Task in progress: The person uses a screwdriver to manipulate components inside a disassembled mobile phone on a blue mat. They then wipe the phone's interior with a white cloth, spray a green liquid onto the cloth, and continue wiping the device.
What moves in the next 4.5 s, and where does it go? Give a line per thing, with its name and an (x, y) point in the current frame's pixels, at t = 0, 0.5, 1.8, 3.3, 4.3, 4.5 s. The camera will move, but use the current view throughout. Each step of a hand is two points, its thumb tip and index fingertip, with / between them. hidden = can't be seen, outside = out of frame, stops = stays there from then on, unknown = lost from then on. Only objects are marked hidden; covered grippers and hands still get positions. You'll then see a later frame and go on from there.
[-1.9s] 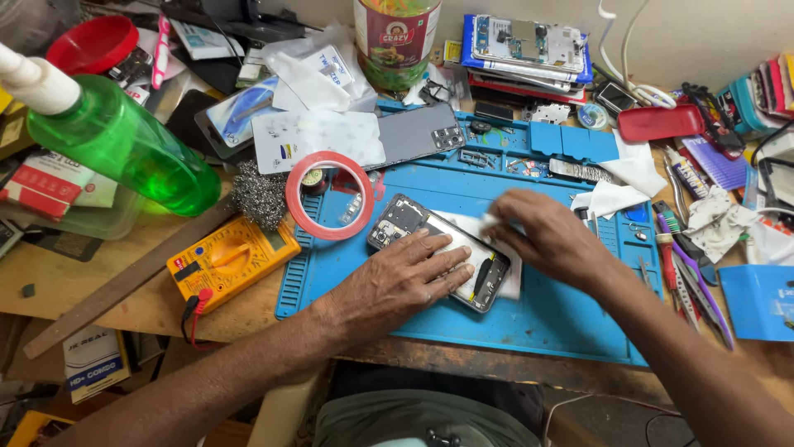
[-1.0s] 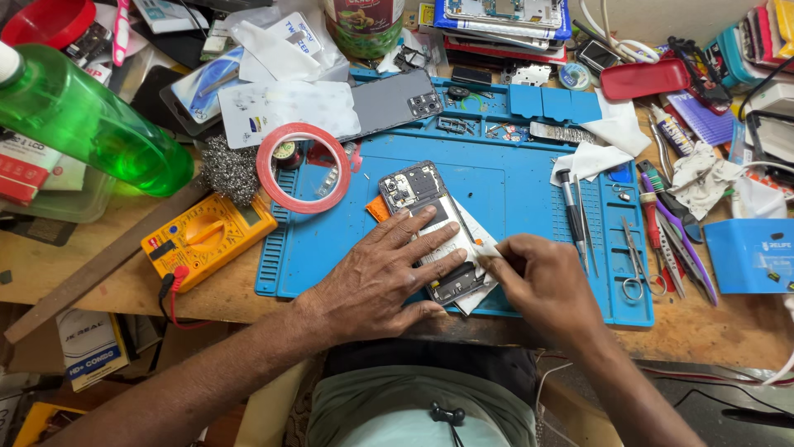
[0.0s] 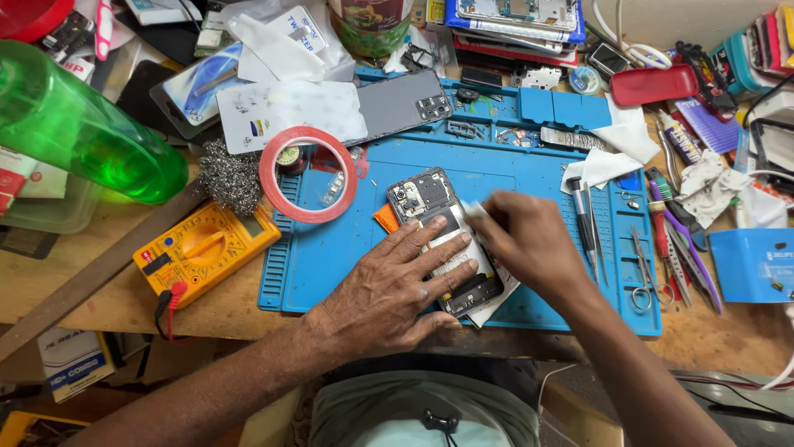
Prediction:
opened mobile phone: (444, 242) (441, 236) (434, 242) (416, 246) (457, 285) (461, 274)
small white wiping cloth: (474, 212) (498, 252) (456, 182) (467, 190) (544, 273) (500, 306)
left hand: (454, 324)/(475, 263) (453, 322)/(474, 261) (454, 325)/(477, 259) (453, 326)/(472, 260) (439, 263)/(434, 191) (446, 219)/(437, 163)
right hand: (474, 217)/(484, 221) (494, 252)/(508, 259) (461, 194)/(479, 206) (460, 183)/(478, 189) (538, 287)/(530, 272) (509, 316)/(498, 300)

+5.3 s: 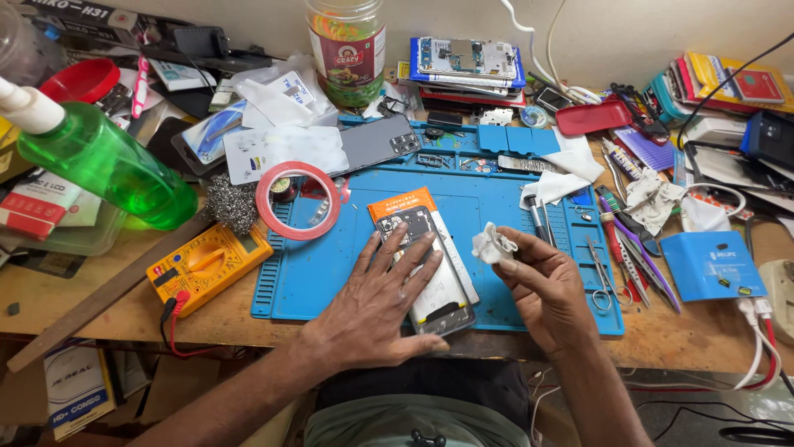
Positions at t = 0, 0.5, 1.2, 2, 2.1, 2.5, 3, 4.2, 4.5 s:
opened mobile phone: (427, 272) (375, 281) (375, 281) hidden hidden hidden hidden (396, 220) (389, 208)
small white wiping cloth: (493, 245) (434, 227) (139, 42) (30, 60) (60, 25) (43, 63) (59, 55) (428, 190) (427, 189)
flat orange and white box: (419, 242) (397, 201) stops
left hand: (446, 351)/(436, 248) (415, 241)/(418, 225) (111, 142)/outside (125, 108)/outside (127, 110)/outside (129, 108)/(17, 58) (129, 108)/(15, 54) (437, 295)/(416, 212) (433, 292)/(415, 207)
right hand: (510, 262)/(503, 235) (458, 230)/(453, 222) (109, 30)/(125, 27) (38, 53)/(8, 24) (77, 29)/(46, 6) (43, 53)/(13, 33) (68, 54)/(45, 34) (431, 188)/(432, 182) (434, 184)/(435, 183)

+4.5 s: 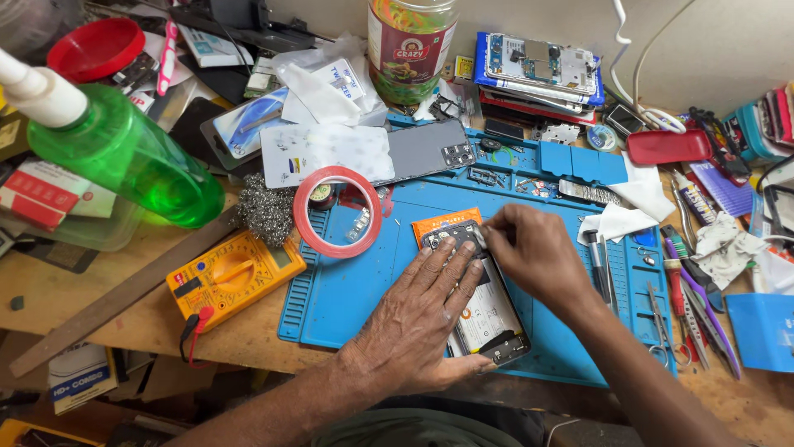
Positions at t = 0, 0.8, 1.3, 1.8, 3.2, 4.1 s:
opened mobile phone: (479, 296) (467, 293) (465, 298) (460, 293) (458, 303) (461, 337)
small white wiping cloth: (480, 235) (489, 242) (482, 226) (495, 244) (486, 246) (497, 216)
right hand: (490, 231)/(489, 228) (494, 237)/(498, 237) (489, 234)/(495, 231) (495, 246)/(500, 244) (486, 231)/(488, 225) (493, 207)/(488, 206)

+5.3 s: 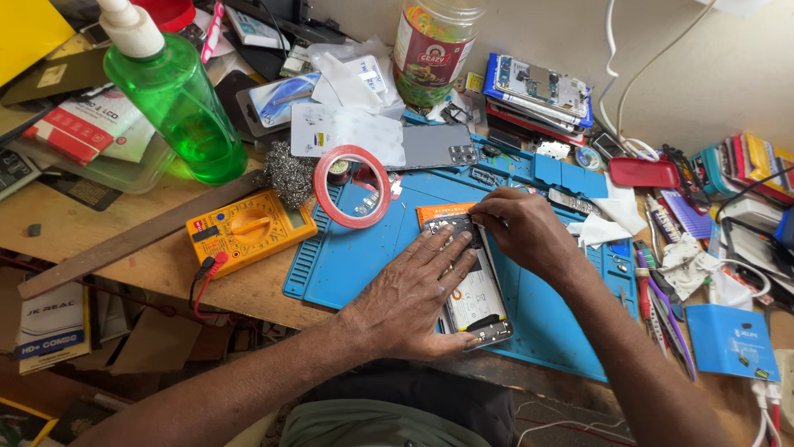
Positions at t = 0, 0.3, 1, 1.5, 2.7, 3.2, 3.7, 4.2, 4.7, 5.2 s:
opened mobile phone: (471, 283) (471, 280) (470, 284) (465, 283) (450, 284) (450, 288) (444, 290) (461, 288) (454, 265) (460, 262)
small white wiping cloth: (475, 216) (476, 216) (478, 217) (494, 206) (504, 210) (506, 212) (507, 201) (500, 240) (459, 336) (572, 290)
flat orange and white box: (457, 250) (457, 250) (457, 250) (457, 250) (457, 250) (457, 250) (457, 250) (457, 250) (489, 261) (494, 265)
left hand: (475, 341)/(467, 251) (476, 337)/(467, 248) (472, 342)/(464, 253) (456, 229)/(464, 216) (458, 215)/(461, 210) (461, 211)/(457, 207) (487, 183)/(484, 171) (458, 344)/(432, 250) (472, 285)/(481, 203) (459, 307)/(485, 235)
right hand: (476, 218)/(474, 213) (486, 219)/(483, 215) (479, 211)/(478, 218) (495, 202)/(485, 208) (504, 204)/(498, 206) (507, 209)/(498, 211) (518, 204)/(506, 193) (499, 236)/(482, 216) (468, 339)/(471, 284) (582, 306)/(583, 284)

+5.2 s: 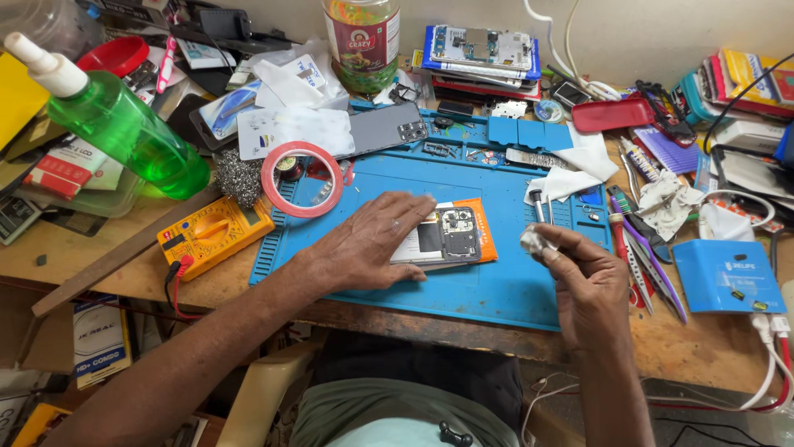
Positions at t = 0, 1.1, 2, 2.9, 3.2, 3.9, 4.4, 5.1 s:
opened mobile phone: (422, 236) (402, 269) (402, 269) (402, 269) (428, 251) (430, 245) (431, 242) (428, 248)
small white wiping cloth: (535, 242) (353, 158) (110, 73) (485, 138) (491, 261) (485, 260) (479, 235) (492, 254)
left hand: (421, 277)/(433, 205) (186, 173)/(158, 143) (167, 123)/(58, 73) (353, 271)/(344, 209) (454, 293)/(465, 230) (450, 278)/(464, 232) stops
right hand: (547, 256)/(545, 234) (348, 153)/(352, 162) (114, 79)/(109, 74) (501, 128)/(491, 116) (515, 262)/(511, 247) (489, 256)/(490, 246) (488, 236)/(493, 237) (493, 240)/(501, 244)

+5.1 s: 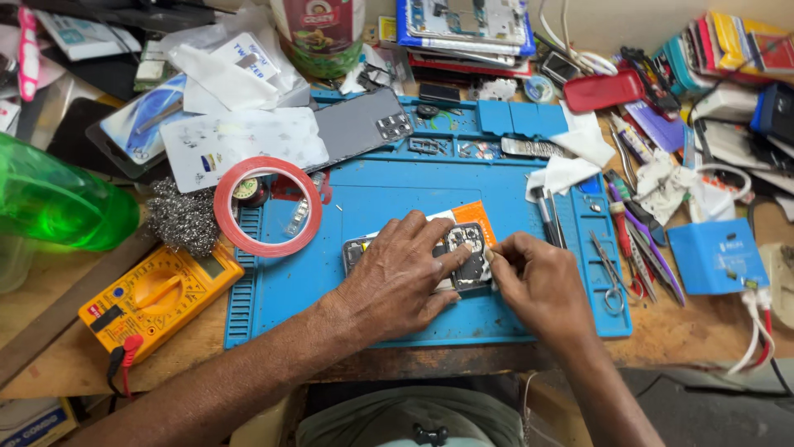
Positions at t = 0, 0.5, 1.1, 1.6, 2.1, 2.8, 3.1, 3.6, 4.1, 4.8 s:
small white wiping cloth: (491, 261) (487, 260) (485, 257) (488, 269) (482, 251) (488, 272) (488, 276) (489, 266) (473, 234) (477, 246)
right hand: (493, 247)/(499, 248) (489, 242)/(495, 242) (486, 240)/(492, 242) (486, 243)/(492, 242) (486, 241)/(495, 245) (486, 245)/(493, 245) (486, 247)/(490, 248) (504, 267)/(499, 251) (479, 233)/(489, 235) (487, 236)/(494, 241)

